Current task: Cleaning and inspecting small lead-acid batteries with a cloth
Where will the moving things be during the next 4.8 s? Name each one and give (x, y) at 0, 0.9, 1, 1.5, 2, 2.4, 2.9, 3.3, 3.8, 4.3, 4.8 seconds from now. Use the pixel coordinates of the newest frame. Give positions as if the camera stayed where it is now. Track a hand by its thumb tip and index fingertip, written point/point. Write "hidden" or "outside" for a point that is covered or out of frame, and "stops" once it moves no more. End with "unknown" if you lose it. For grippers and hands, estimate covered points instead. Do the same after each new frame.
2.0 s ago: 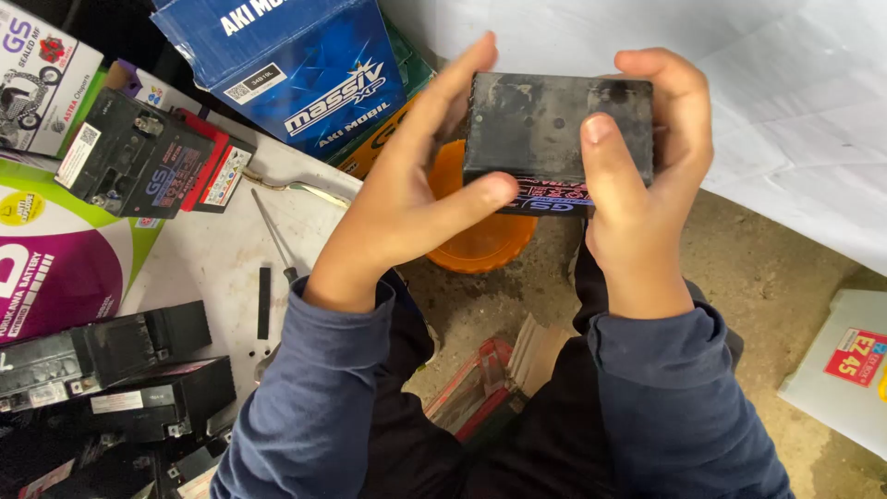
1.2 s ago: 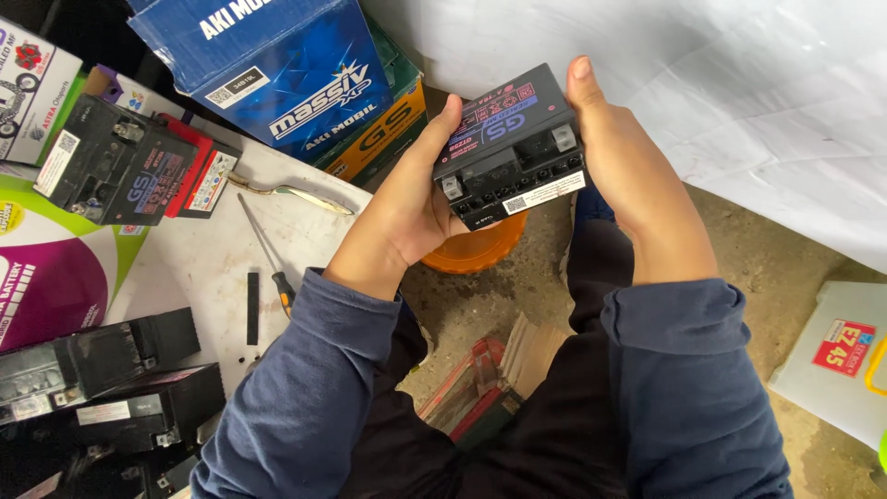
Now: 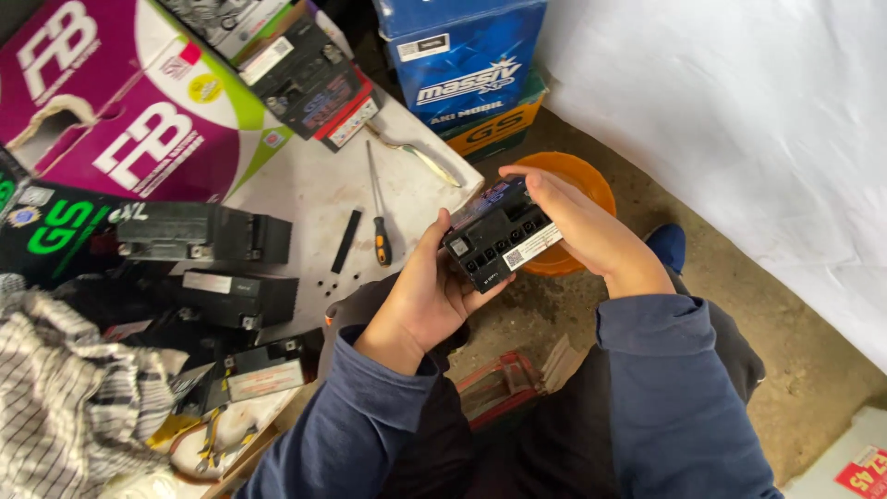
small black GS battery with white QR label: (502, 233) (441, 235) (426, 238) (421, 243) (438, 246) (438, 246) (438, 246) hidden hidden hidden hidden
black and white checkered cloth: (72, 395) (72, 395) (72, 395) (72, 395) (98, 395) (148, 459) (553, 302) (431, 215) (434, 217) (435, 215) (456, 225)
left hand: (440, 207)/(483, 237) (396, 296)/(382, 255) (384, 322)/(370, 284) (197, 369)/(113, 357) (31, 436)/(8, 406) outside (438, 308)/(425, 263) (393, 264)/(364, 210) (381, 257)/(370, 204) (379, 254)/(371, 203) (376, 248)/(369, 200)
right hand: (526, 169)/(500, 165) (497, 195)/(516, 213) (504, 206)/(480, 214) (493, 219)/(476, 225) (571, 221)/(553, 212) (565, 312)/(574, 257) (571, 277)/(627, 248) (419, 248)/(394, 210) (439, 261)/(411, 224) (436, 255)/(410, 222) (411, 240)/(395, 212)

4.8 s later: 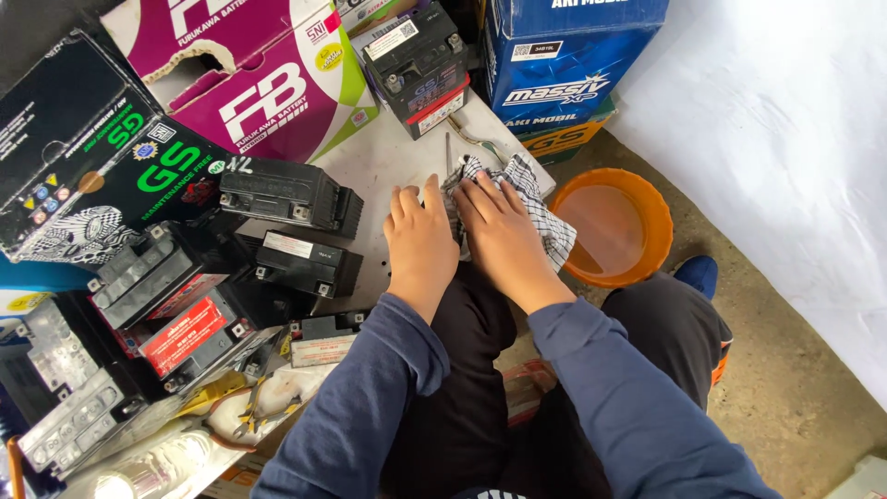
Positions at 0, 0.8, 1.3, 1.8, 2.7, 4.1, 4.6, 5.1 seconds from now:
small black GS battery with white QR label: hidden hidden (466, 203) (469, 201) (481, 207) (490, 210) (462, 217) (470, 201)
black and white checkered cloth: (517, 205) (509, 206) (507, 213) (507, 209) (526, 229) (538, 231) (503, 207) (518, 212)
left hand: (427, 226)/(430, 178) (447, 224)/(446, 204) (452, 222)/(448, 205) (455, 213)/(450, 206) (458, 208)/(435, 192) (459, 206)/(436, 182) stops
right hand: (467, 219)/(456, 190) (478, 227)/(463, 199) (492, 236)/(477, 211) (496, 239)/(480, 213) (511, 242)/(491, 222) (528, 247)/(516, 228) (486, 210)/(474, 194) (491, 214)/(480, 198)

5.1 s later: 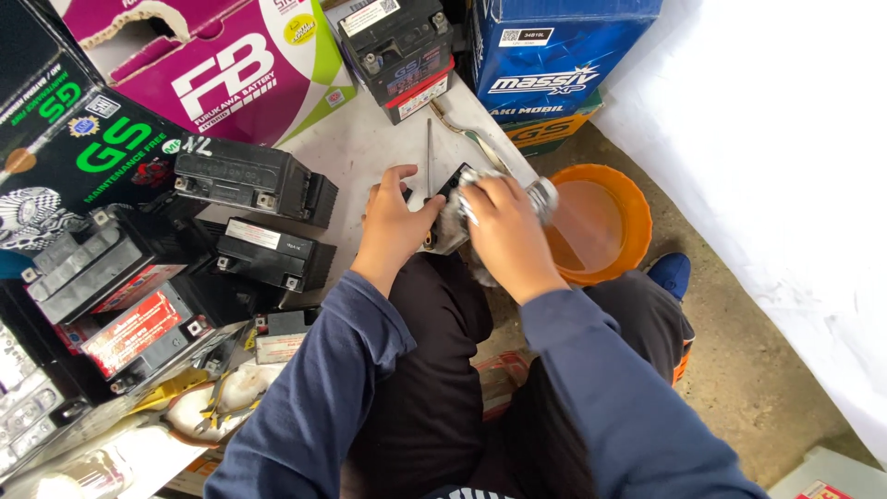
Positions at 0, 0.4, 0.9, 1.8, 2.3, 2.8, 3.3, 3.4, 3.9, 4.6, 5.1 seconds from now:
black and white checkered cloth: (499, 208) (511, 217) (499, 197) (512, 218) (502, 193) (518, 219) (497, 197) (509, 210) (497, 192) (500, 193) (526, 216)
right hand: (472, 207)/(462, 189) (499, 235)/(485, 214) (455, 190)/(441, 174) (502, 236)/(490, 216) (462, 189)/(447, 173) (506, 235)/(493, 214) (483, 210)/(472, 196) (503, 231)/(492, 214) (454, 184)/(447, 171) (455, 185)/(447, 173) (501, 226)/(491, 209)

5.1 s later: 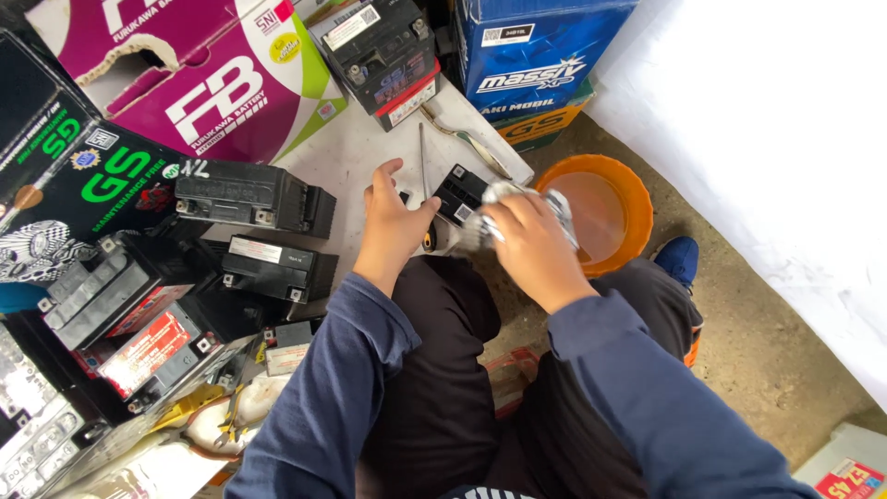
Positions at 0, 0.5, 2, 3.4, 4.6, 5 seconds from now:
small black GS battery with white QR label: (462, 195) (455, 193) hidden (474, 209) stops
black and white checkered cloth: (520, 213) (498, 205) (505, 212) (530, 257) (142, 263) (160, 241)
left hand: (433, 197)/(397, 164) (434, 200)/(395, 165) (431, 204)/(397, 170) (436, 195)/(397, 166) (172, 269)/(48, 252) (219, 274)/(162, 243)
right hand: (496, 225)/(485, 209) (488, 222)/(478, 207) (444, 204)/(447, 185) (543, 251)/(540, 220) (442, 291)/(442, 242) (514, 274)/(522, 223)

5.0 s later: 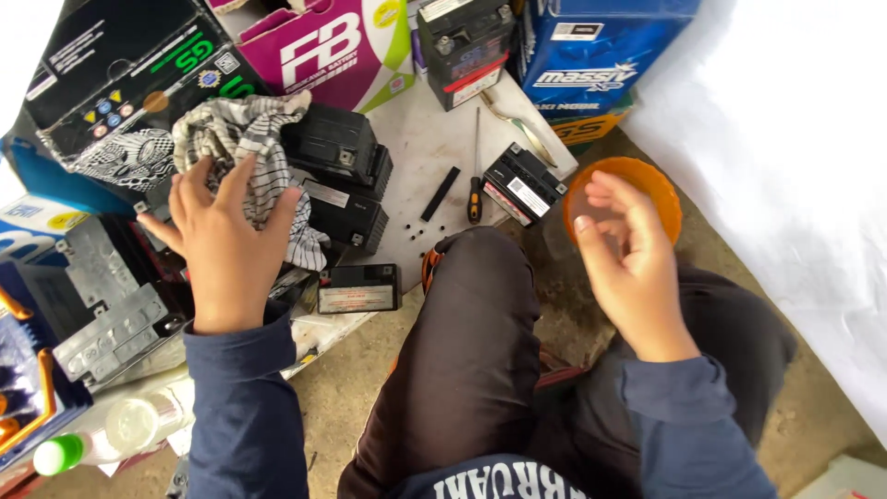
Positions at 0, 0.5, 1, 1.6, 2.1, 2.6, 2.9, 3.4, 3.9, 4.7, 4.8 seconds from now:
small black GS battery with white QR label: (523, 184) (523, 184) (523, 184) (502, 180) (512, 168) (447, 206) (367, 288) (339, 304) (333, 296) (337, 306) (334, 308)
black and white checkered cloth: (249, 159) (268, 177) stops
left hand: (302, 195)/(257, 158) (344, 200)/(295, 159) (368, 242)/(316, 196) (333, 345)/(309, 294) (368, 318)/(353, 274) (328, 339)/(297, 287) (340, 352)/(277, 285) (340, 351)/(301, 273) (338, 343)/(297, 271) (336, 347)/(297, 279) (333, 345)/(294, 278)
right hand: (581, 229)/(597, 181) (578, 250)/(593, 193) (607, 212)/(632, 159) (499, 211)/(527, 136) (510, 194)/(536, 160) (443, 243)/(453, 171) (381, 323)/(359, 250) (351, 339)/(334, 273) (425, 253)/(395, 157) (543, 139)/(549, 110) (532, 131)/(540, 97)

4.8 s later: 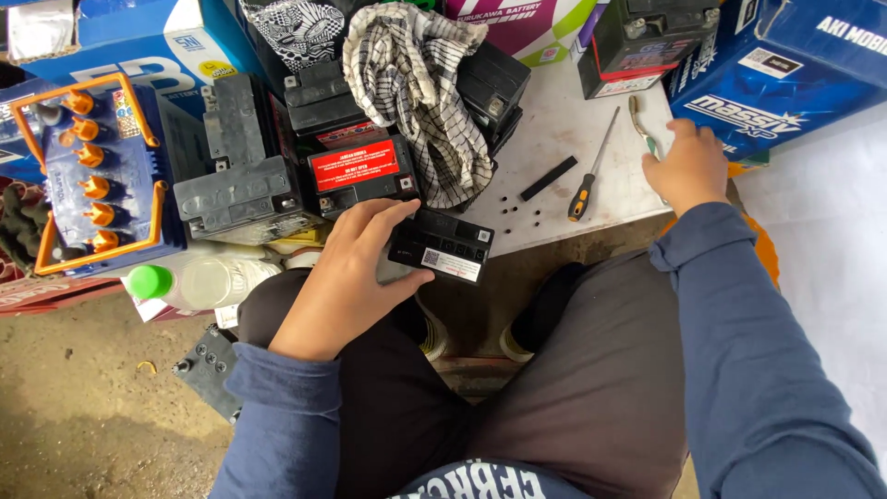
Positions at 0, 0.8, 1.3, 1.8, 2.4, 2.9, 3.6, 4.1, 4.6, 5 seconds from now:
small black GS battery with white QR label: (441, 245) (433, 251) (435, 251) (406, 246) (390, 240) (390, 241) (390, 239) (424, 245) stops
tiny black rubber cell cap: (536, 223) (528, 228) (521, 205) (398, 230) (387, 234) (389, 233) (389, 233) hidden hidden hidden
left hand: (422, 281)/(418, 200) (408, 263)/(411, 205) (366, 248)/(398, 204) (357, 249)/(380, 213) (355, 253)/(373, 223) (357, 253)/(376, 226) (359, 255)/(380, 226) (361, 256)/(389, 232) (368, 252)/(398, 236) (361, 251)/(390, 229)
right hand: (651, 158)/(674, 128) (534, 228)/(536, 224) (529, 212)/(529, 204) (407, 228)/(405, 223) (399, 229)/(398, 230) (418, 233)/(402, 233) (422, 238)/(399, 235) (540, 201)/(513, 161) (519, 240)/(515, 230) (516, 238)/(519, 226)

